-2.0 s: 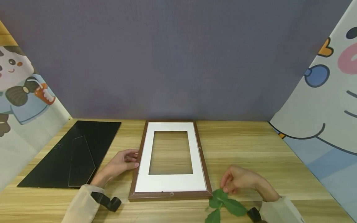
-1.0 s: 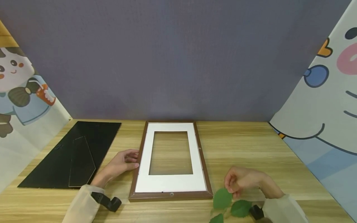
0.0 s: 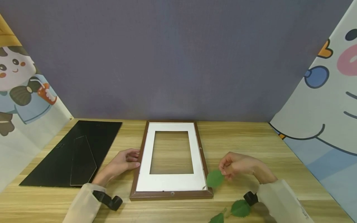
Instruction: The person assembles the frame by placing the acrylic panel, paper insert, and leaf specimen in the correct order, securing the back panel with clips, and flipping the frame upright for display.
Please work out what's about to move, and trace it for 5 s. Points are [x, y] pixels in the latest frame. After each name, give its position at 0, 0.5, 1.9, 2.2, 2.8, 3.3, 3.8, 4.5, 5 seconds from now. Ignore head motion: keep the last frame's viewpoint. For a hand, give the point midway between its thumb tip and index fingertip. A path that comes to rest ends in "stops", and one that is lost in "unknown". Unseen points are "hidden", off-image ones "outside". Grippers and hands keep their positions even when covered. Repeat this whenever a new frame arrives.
small green leaf: [215, 179] [211, 170] [194, 153] [190, 151] [184, 146] [178, 143] [172, 142] [168, 140] [167, 141]
right hand: [226, 177] [222, 170] [202, 152] [197, 149] [188, 141] [182, 138] [176, 137] [172, 135] [171, 136]

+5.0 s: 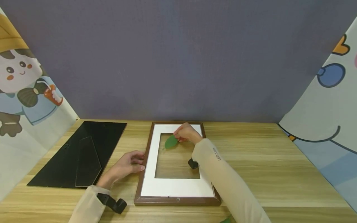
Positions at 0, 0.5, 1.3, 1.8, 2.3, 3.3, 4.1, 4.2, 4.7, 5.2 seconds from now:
right hand: [175, 138] [177, 137] [183, 137] [193, 140] [204, 147] [224, 160] [245, 179] [247, 181] [258, 193] [261, 204]

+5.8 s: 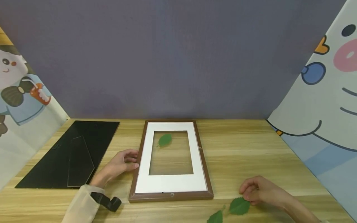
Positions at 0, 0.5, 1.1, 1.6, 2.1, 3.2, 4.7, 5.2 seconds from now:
pointed green leaf: [239, 206] [238, 200] [228, 184] [215, 172] [201, 162] [182, 145] [179, 145] [179, 145]
right hand: [246, 198] [242, 188] [231, 173] [218, 163] [204, 153] [185, 136] [190, 139] [198, 147]

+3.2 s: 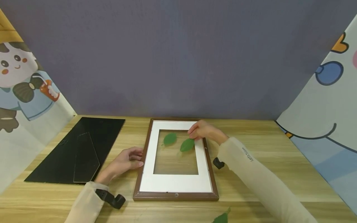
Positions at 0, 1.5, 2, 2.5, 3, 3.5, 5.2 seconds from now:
right hand: [191, 136] [196, 140] [204, 147] [212, 156] [220, 168] [227, 184] [231, 217]

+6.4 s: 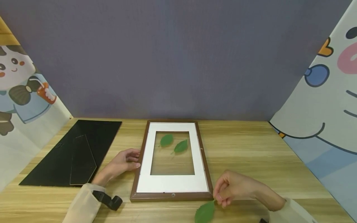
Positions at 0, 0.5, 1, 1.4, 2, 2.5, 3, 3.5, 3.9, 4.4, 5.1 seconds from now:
serrated green leaf with stem: [205, 212] [194, 202] [184, 188] [178, 177] [169, 166] [168, 165] [166, 167] [166, 167] [166, 167] [169, 166] [171, 166]
right hand: [218, 203] [209, 190] [199, 179] [194, 170] [185, 162] [181, 160] [179, 159] [188, 153] [198, 147] [207, 145] [207, 151]

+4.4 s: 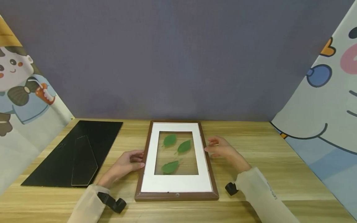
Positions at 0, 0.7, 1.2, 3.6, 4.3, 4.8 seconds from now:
black back panel with stand: [78, 153] [78, 153] [78, 153] hidden [86, 153] [98, 152]
left hand: [145, 159] [146, 159] [131, 153] unknown
right hand: [208, 145] [209, 152] stops

